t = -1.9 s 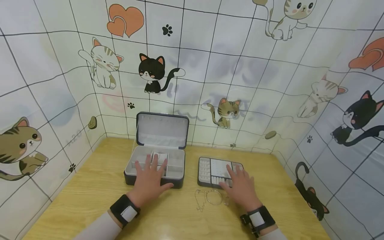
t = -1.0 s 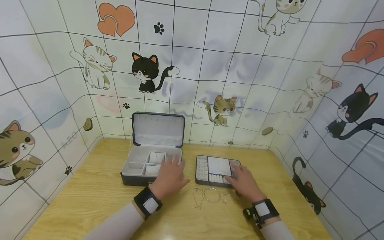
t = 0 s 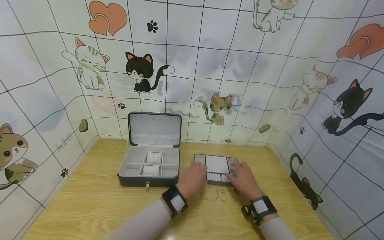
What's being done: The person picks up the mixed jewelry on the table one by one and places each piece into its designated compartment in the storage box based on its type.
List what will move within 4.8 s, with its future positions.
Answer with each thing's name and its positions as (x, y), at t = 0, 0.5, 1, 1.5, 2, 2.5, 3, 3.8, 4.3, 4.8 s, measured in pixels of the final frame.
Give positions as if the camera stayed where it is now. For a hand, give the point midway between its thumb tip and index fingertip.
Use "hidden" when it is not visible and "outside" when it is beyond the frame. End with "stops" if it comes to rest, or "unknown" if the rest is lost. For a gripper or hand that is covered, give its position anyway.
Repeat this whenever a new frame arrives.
right hand: (231, 170) (236, 172) (235, 176) (238, 187) stops

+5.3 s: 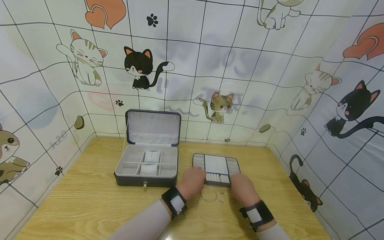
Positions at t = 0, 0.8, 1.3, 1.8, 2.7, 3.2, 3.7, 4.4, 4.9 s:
black ring: hidden hidden (231, 190) (230, 186) (226, 178) stops
right hand: (237, 187) (239, 187) (235, 190) (233, 188) (229, 179) (228, 177) stops

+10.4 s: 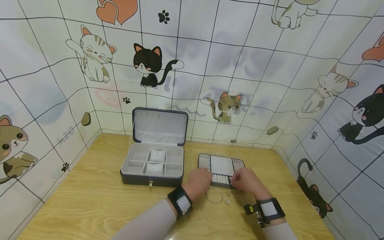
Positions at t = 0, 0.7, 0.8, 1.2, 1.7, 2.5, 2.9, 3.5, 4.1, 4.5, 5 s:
right hand: (236, 185) (239, 194) (240, 194) (242, 195) (242, 200) (244, 199) (243, 199) (242, 197) (241, 188) (238, 184) (239, 183)

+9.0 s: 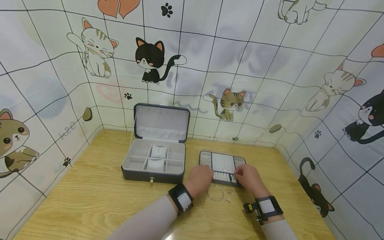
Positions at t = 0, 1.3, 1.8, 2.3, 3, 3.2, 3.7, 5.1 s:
right hand: (238, 176) (237, 178) (237, 179) (237, 178) (237, 179) (237, 178) (237, 179) (232, 190)

